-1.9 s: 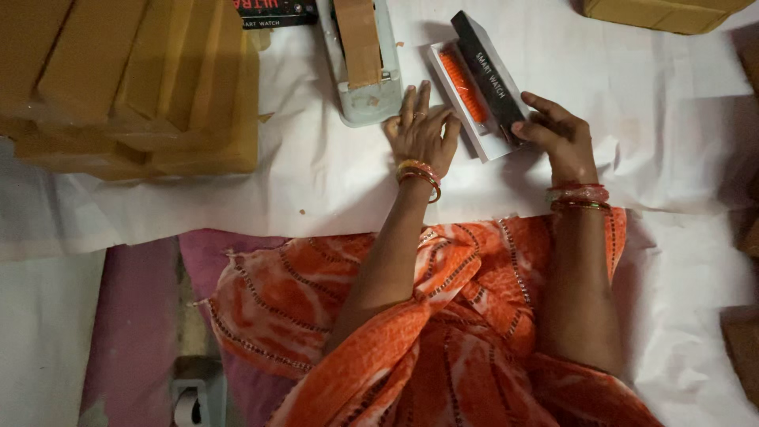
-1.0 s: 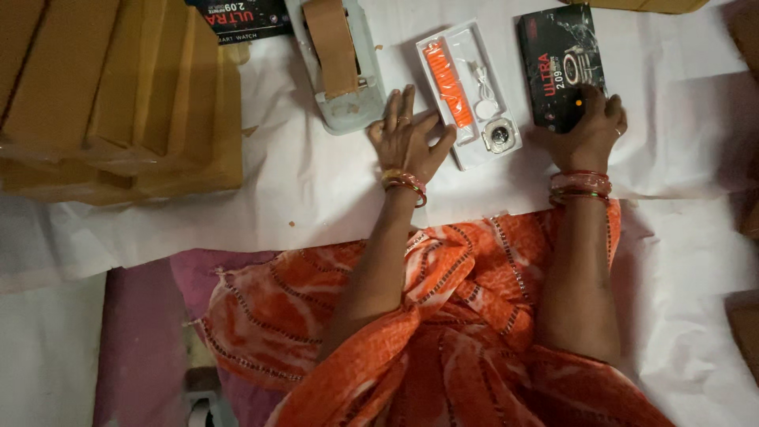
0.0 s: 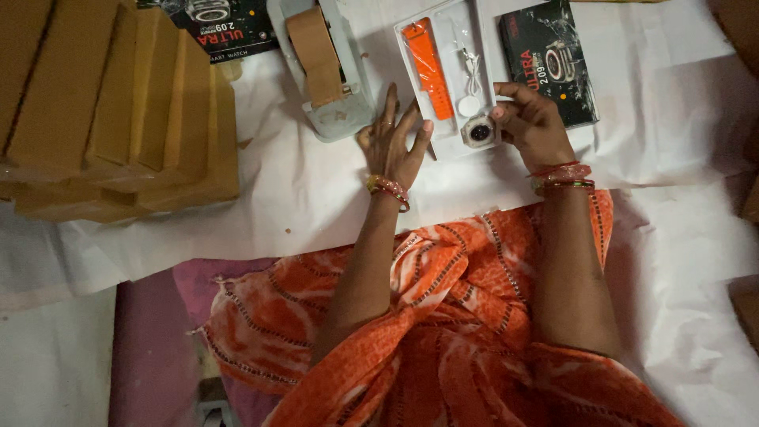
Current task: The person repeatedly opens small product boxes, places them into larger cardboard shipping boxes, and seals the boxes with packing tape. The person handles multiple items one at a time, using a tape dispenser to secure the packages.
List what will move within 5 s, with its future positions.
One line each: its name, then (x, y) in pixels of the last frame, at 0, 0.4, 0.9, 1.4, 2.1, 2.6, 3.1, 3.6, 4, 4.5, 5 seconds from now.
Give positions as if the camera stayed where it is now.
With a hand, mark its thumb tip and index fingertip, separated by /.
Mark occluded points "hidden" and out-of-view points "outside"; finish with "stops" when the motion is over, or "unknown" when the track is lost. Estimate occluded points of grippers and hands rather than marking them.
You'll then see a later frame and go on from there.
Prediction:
black smartwatch box lid: (548, 62) (548, 62) (548, 62) (548, 62) (548, 62) (542, 53) (449, 78) (448, 87) stops
white tray with watch and orange strap: (448, 78) (449, 81) (491, 69) (591, 60) (449, 89) (421, 98) (421, 98) hidden hidden hidden hidden
left hand: (431, 124)/(418, 97) (434, 125)/(420, 102) (442, 130)/(425, 98) (449, 134)/(424, 102) (445, 132)/(416, 104) (442, 135)/(421, 106) (431, 130)/(417, 109) (431, 130)/(421, 109) (436, 155)/(419, 108) (433, 152)/(426, 97) (431, 147)/(433, 109)
right hand: (494, 110)/(491, 92) (494, 106)/(491, 89) (521, 98)/(502, 83) (566, 76)/(532, 52) (504, 101)/(502, 84) (520, 106)/(573, 62) (451, 132)/(487, 83) (443, 159)/(474, 98) (446, 156)/(471, 104) (456, 165)/(470, 105) (439, 167)/(464, 102)

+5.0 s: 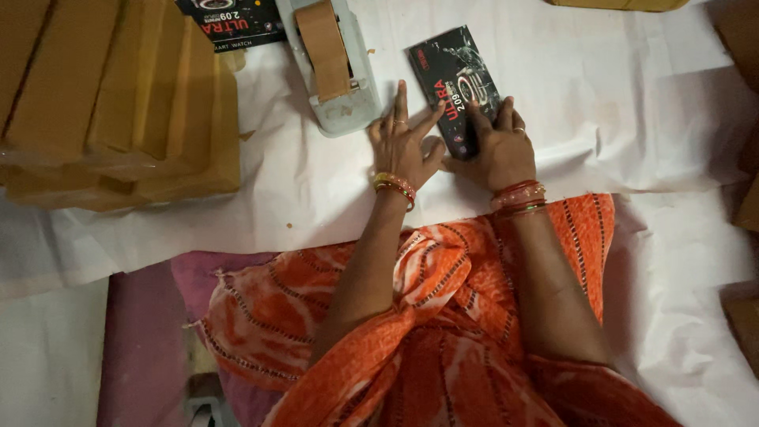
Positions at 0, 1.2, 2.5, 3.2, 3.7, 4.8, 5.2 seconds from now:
black smartwatch box lid: (458, 90) (432, 73) outside (620, 79) (592, 87) (564, 83) (536, 99)
yellow-brown cardboard shipping box: (617, 4) (617, 4) (556, 68) (539, 99) (536, 97) (520, 107) (500, 105)
left hand: (437, 145)/(441, 107) (430, 121)/(399, 80) (486, 89)/(488, 83) (491, 77)/(448, 51) (508, 98)/(486, 93) (541, 140)/(582, 23) (508, 144)/(536, 61)
right hand: (445, 165)/(472, 101) (435, 126)/(491, 65) outside (644, 63)/(678, 16) (623, 70)/(656, 36) (615, 60)/(601, 52) (539, 149)/(578, 75)

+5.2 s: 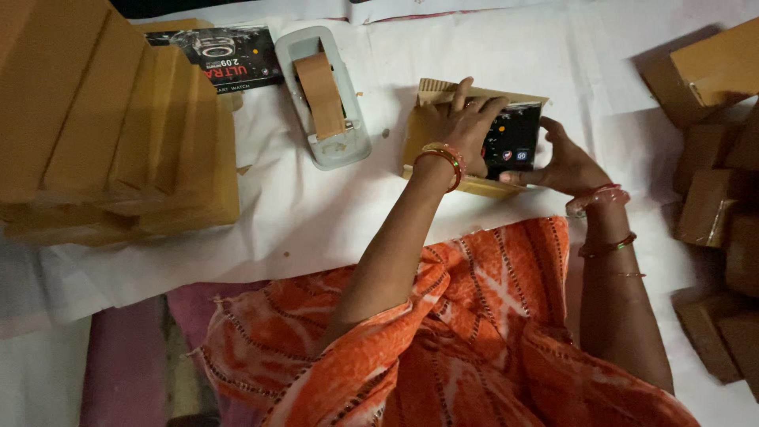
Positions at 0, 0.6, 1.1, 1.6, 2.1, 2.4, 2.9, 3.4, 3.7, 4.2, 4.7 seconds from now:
black smartwatch box lid: (504, 139) (497, 144) (458, 148) stops
yellow-brown cardboard shipping box: (472, 142) (467, 140) (469, 140) (469, 138) (464, 141) (462, 143) (457, 144) (462, 144) (460, 142) (456, 141) (453, 140)
left hand: (480, 176)/(499, 105) (459, 158)/(488, 104) (445, 136)/(456, 98) (415, 134)/(403, 128) (402, 134)/(393, 131) (406, 140)/(397, 137) (413, 122)/(403, 115) (405, 132)/(409, 129) (408, 144)/(410, 79) (427, 145)/(407, 106) (424, 145)/(402, 118)
right hand: (507, 180)/(535, 117) (552, 163)/(562, 129) (529, 155)/(520, 147) (524, 154)/(524, 147) (509, 161)/(516, 126) (512, 158)/(520, 143) (503, 148)/(513, 119) (510, 135)/(542, 110) (511, 147)/(528, 124) (482, 165)/(494, 144) (492, 163)/(504, 132)

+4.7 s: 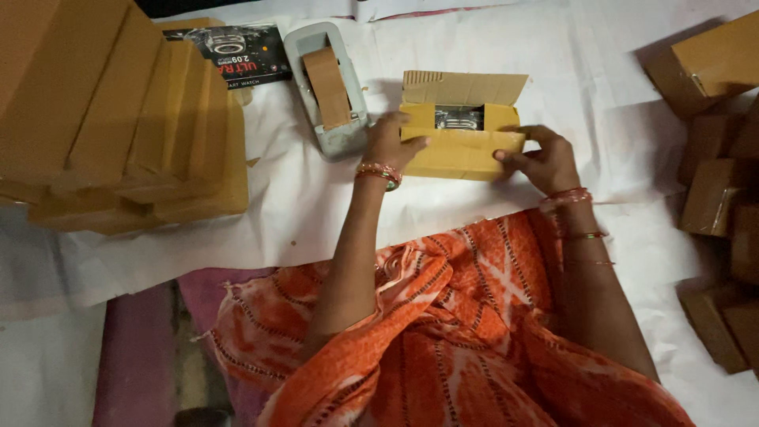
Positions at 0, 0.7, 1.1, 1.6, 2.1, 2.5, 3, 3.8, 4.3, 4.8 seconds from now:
yellow-brown cardboard shipping box: (460, 135) (464, 141) (459, 141) (455, 137) (450, 133) (443, 132) (446, 128) (441, 126) (448, 122) (444, 128)
left hand: (431, 141)/(409, 115) (416, 108)/(414, 72) (413, 127)/(421, 108) (455, 159)/(436, 119) (466, 172)/(442, 121) (455, 174)/(455, 131) (459, 166)/(453, 119) (454, 165)/(447, 117) (446, 167)/(439, 119) (444, 168)/(435, 118)
right hand: (498, 158)/(510, 128) (489, 165)/(517, 87) (491, 163)/(503, 114) (484, 143)/(500, 110) (491, 128)/(495, 99) (470, 101)/(475, 80) (336, 118)/(350, 115) (335, 140)/(344, 149) (395, 130)/(397, 126) (463, 114)/(470, 110)

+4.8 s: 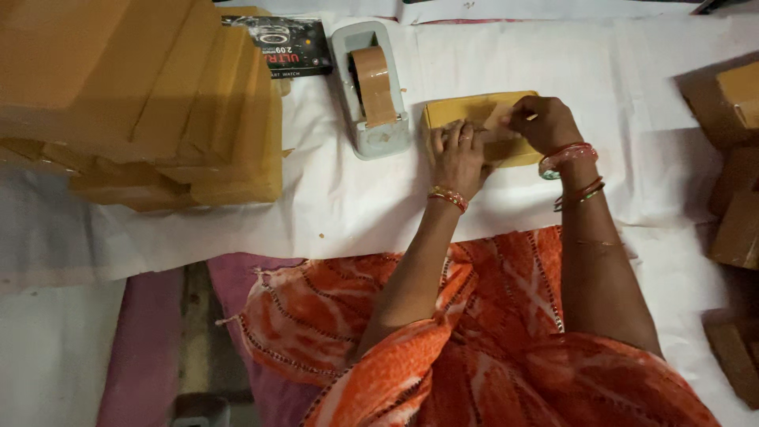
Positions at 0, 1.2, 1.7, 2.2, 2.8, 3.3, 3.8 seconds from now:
yellow-brown cardboard shipping box: (486, 130) (487, 130) (483, 130) (477, 131) (481, 129) (492, 134) (533, 87)
left hand: (481, 171)/(480, 120) (464, 172)/(462, 111) (487, 179)/(463, 123) (485, 175)/(437, 127) (474, 172)/(434, 125) (476, 175)/(436, 127) (452, 155)/(439, 131)
right hand: (508, 119)/(514, 116) (473, 153)/(477, 113) (474, 129)/(472, 99) (501, 119)/(518, 92) (539, 111)/(540, 111) (548, 126)/(554, 130) (536, 118)/(540, 78)

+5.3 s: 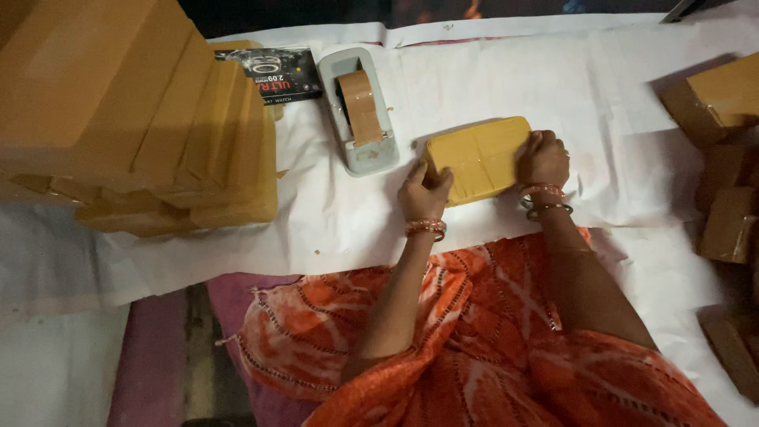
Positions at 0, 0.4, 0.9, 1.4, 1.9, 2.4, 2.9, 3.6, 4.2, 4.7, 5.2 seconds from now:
yellow-brown cardboard shipping box: (479, 160) (490, 164) (517, 113) (490, 152) (478, 158) (493, 157) (495, 164) (564, 110) outside (734, 99) (734, 99)
left hand: (450, 171)/(430, 164) (452, 171)/(427, 160) (435, 164)/(431, 161) (433, 158)/(431, 160) (436, 158)/(433, 164) (437, 156)/(435, 168) (443, 162)/(441, 169) (435, 158)/(439, 168) (444, 168)/(443, 167) (442, 174)/(442, 172) (430, 186)/(431, 179)
right hand: (536, 132)/(538, 139) (533, 142)/(531, 156) (503, 130)/(517, 105) (445, 180)/(447, 148) (508, 138)/(520, 109) (448, 168)/(473, 124) (544, 136)/(569, 126) (566, 141)/(601, 137) (720, 107)/outside (636, 101)/(687, 76) (447, 195)/(455, 162)

